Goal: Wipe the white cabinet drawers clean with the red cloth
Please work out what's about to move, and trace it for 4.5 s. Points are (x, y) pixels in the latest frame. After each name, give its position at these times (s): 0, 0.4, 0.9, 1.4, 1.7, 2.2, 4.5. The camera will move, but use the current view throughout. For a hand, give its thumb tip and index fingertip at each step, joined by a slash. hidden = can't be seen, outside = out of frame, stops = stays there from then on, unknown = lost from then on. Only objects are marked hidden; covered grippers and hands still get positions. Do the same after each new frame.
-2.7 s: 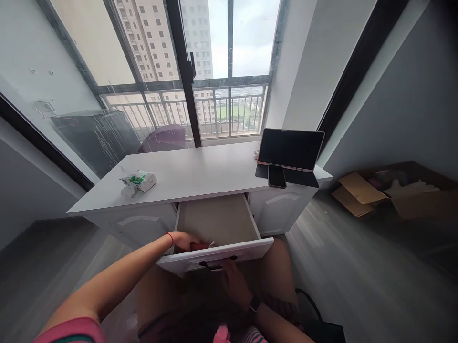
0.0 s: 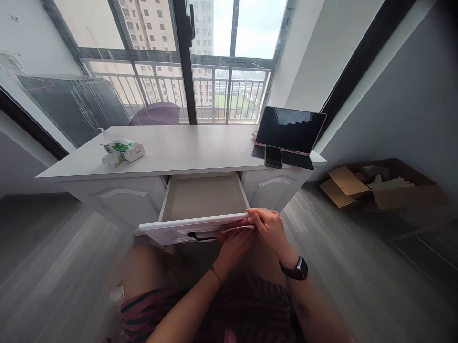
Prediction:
red cloth with white edge: (235, 230) (231, 233) (170, 243) (179, 229) (215, 227) (182, 231) (201, 257)
white drawer with black handle: (203, 212) (202, 212) (203, 212) (202, 210) (203, 210) (203, 209) (201, 187)
left hand: (247, 243)/(256, 232) (230, 247)/(242, 241) (170, 256)/(189, 250) (183, 246)/(201, 238) (220, 240)/(235, 233) (183, 245)/(202, 238) (202, 263)/(202, 259)
right hand: (252, 212)/(246, 212) (248, 214)/(245, 215) (245, 214)/(245, 216) (246, 213)/(245, 215) (248, 214)/(245, 214) (246, 214)/(245, 215) (207, 191)/(204, 191)

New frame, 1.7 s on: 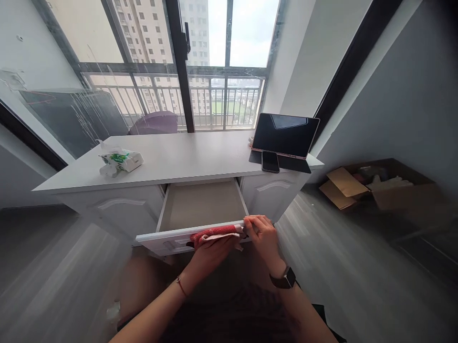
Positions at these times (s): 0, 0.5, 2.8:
red cloth with white edge: (215, 235) (181, 241) (201, 268)
white drawer with black handle: (201, 219) (201, 218) (199, 195)
left hand: (220, 249)/(235, 241) (182, 256)/(201, 248) (202, 274)/(202, 270)
right hand: (247, 221)/(244, 222) (245, 221)/(244, 222) (205, 198)/(202, 199)

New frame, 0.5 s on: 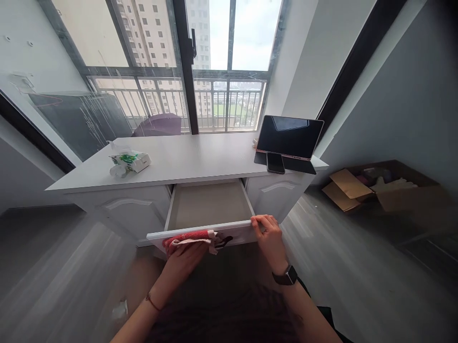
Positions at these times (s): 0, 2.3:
red cloth with white edge: (189, 240) (209, 267)
white drawer with black handle: (210, 217) (206, 195)
left hand: (191, 255)/(209, 247) (210, 273)/(210, 269)
right hand: (253, 221)/(252, 221) (212, 198)/(209, 199)

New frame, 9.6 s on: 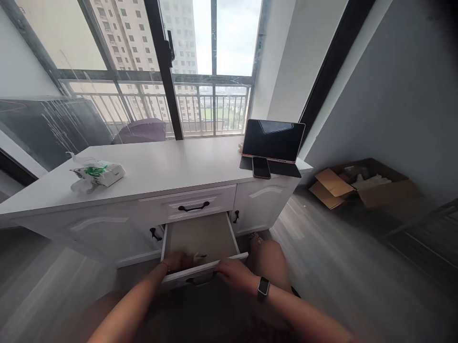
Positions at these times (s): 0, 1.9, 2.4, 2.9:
red cloth with white edge: (193, 259) (220, 254) (199, 262) (178, 270)
white drawer with black handle: (200, 253) (200, 242) stops
left hand: (184, 264)/(188, 261) (235, 243)/(233, 244) unknown
right hand: (220, 274)/(216, 274) (220, 239)/(224, 246) stops

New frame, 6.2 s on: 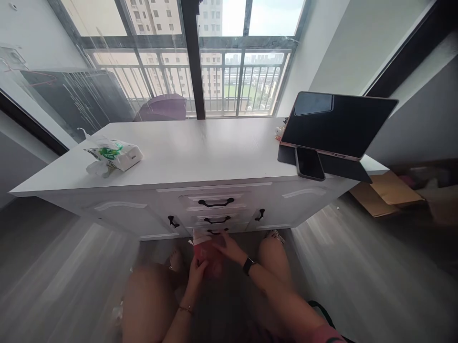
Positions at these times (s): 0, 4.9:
red cloth with white edge: (208, 252) (236, 229)
left hand: (208, 260)/(205, 252) (193, 296)/(199, 295)
right hand: (213, 243)/(215, 231) (250, 230)/(246, 230)

